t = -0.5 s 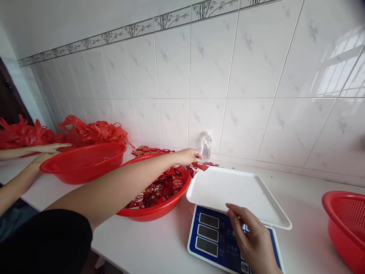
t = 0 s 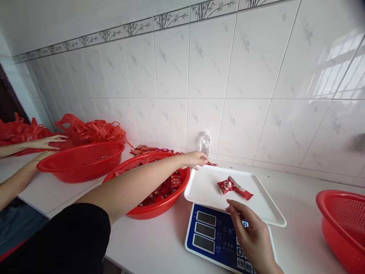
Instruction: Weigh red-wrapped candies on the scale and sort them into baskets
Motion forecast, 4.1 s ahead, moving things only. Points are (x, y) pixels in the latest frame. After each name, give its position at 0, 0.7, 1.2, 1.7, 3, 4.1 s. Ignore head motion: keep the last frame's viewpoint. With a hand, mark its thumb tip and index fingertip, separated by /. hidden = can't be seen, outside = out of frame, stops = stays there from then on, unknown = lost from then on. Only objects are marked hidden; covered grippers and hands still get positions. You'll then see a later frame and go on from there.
red candy packet with white label: hidden hidden hidden hidden (196, 166) (220, 179)
left hand: (208, 163)/(208, 163) (179, 193)/(180, 182) (167, 187)/(154, 188) (175, 185)/(168, 182) (194, 159)/(193, 159) (229, 179)/(228, 173)
right hand: (232, 210)/(227, 204) (228, 213)/(224, 208) (228, 216)/(224, 210) (227, 214)/(222, 209) (229, 210)/(222, 204) (230, 211)/(222, 204)

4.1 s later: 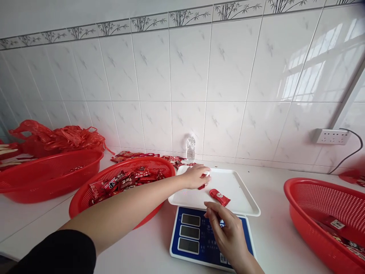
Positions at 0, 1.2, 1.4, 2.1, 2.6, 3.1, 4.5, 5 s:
long red candy packet: (220, 197) (219, 191) (214, 192) (199, 195) (199, 195) (199, 195) (183, 172) (162, 197)
red candy packet with white label: (203, 181) (196, 176) (196, 176) (196, 176) (196, 176) (196, 176) (196, 176) hidden
left hand: (211, 181)/(211, 174) (224, 207)/(219, 180) (207, 198)/(217, 180) (218, 197)/(216, 180) (209, 192)/(208, 179) (181, 203)/(184, 197) (170, 193)/(178, 182) (171, 189)/(184, 188)
right hand: (211, 212)/(204, 206) (211, 212)/(205, 206) (211, 212)/(205, 206) (211, 212)/(205, 206) (211, 212)/(205, 207) (211, 212)/(206, 206) (184, 165)/(190, 178) (178, 184)/(176, 176)

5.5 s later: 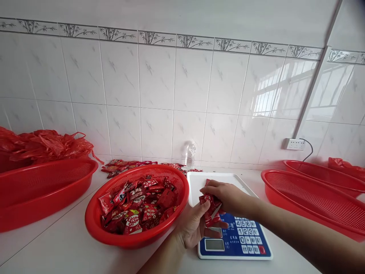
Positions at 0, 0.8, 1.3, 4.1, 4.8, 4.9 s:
long red candy packet: (211, 205) (203, 199) (208, 200) hidden hidden hidden
large red packet with white lettering: hidden hidden hidden hidden (182, 171) (192, 173)
left hand: (209, 199)/(217, 202) (206, 200)/(206, 195) (209, 203)/(208, 198) (164, 217)/(162, 209) (180, 170)/(173, 171) (193, 168)/(188, 169)
right hand: (215, 205)/(199, 196) (207, 178)/(202, 166) (208, 183)/(207, 184) (219, 243)/(209, 241) (218, 240)/(210, 237) (218, 238)/(210, 236)

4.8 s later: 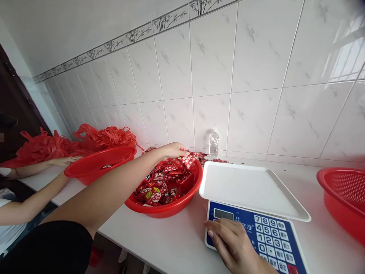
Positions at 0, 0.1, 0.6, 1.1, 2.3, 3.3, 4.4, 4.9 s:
large red packet with white lettering: (189, 159) (200, 163) (242, 190) stops
left hand: (190, 158)/(183, 158) (202, 156)/(198, 158) (174, 187)/(182, 174) (179, 173)/(181, 172) (190, 184)/(190, 178) (241, 196)/(235, 173) (185, 187)/(185, 186) (182, 196)/(183, 191)
right hand: (213, 233)/(205, 228) (213, 232)/(205, 228) (213, 230)/(205, 226) (213, 228)/(205, 224) (214, 225)/(205, 219) (213, 226)/(206, 225) (212, 226)/(204, 222) (213, 225)/(204, 221)

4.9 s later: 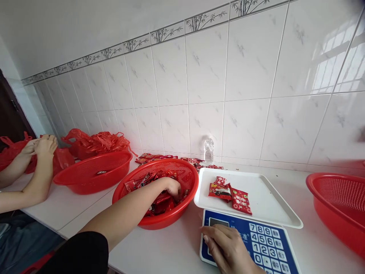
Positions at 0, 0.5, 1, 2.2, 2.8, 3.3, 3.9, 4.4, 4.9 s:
large red packet with white lettering: (241, 201) (241, 201) (241, 201) (226, 187) (339, 184) hidden hidden hidden hidden
red packet with yellow patch: (220, 192) (220, 192) (220, 192) (220, 192) (220, 192) (220, 192) (210, 183) (280, 174) hidden
left hand: (178, 206)/(178, 200) (190, 167)/(187, 169) (239, 194)/(235, 182) (205, 203)/(208, 190) (203, 199)/(205, 188) (197, 197)/(193, 181) (200, 201)/(198, 184) (201, 199)/(200, 184) (206, 205)/(206, 189)
right hand: (209, 238)/(200, 234) (209, 238)/(200, 235) (210, 235)/(202, 235) (229, 191)/(224, 178) (339, 187)/(333, 181) (231, 182)/(232, 167) (208, 192)/(208, 182) (270, 174)/(276, 167) (298, 185)/(302, 174)

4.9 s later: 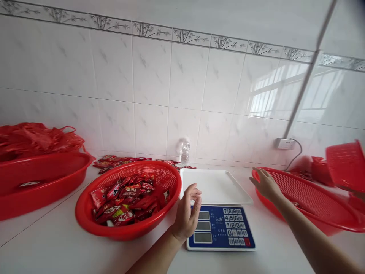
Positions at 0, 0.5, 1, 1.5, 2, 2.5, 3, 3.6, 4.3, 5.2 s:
dark red candy packet: hidden hidden hidden hidden hidden (167, 198) (180, 169) (209, 187) stops
small orange-red candy: hidden hidden hidden hidden hidden hidden (184, 169) (214, 179) stops
left hand: (197, 199)/(197, 185) (182, 183)/(187, 181) (162, 197)/(159, 184) (171, 184)/(168, 188) (174, 201)/(173, 191) (171, 205)/(170, 199) (185, 175)/(181, 172) (192, 177)/(192, 175) (162, 216)/(163, 210) (167, 198)/(166, 188)
right hand: (252, 176)/(253, 169) (216, 194)/(212, 187) (217, 198)/(211, 192) (216, 199)/(211, 194) (216, 200)/(211, 195) (216, 200)/(211, 195) (217, 198)/(212, 194) (215, 191)/(211, 188) stops

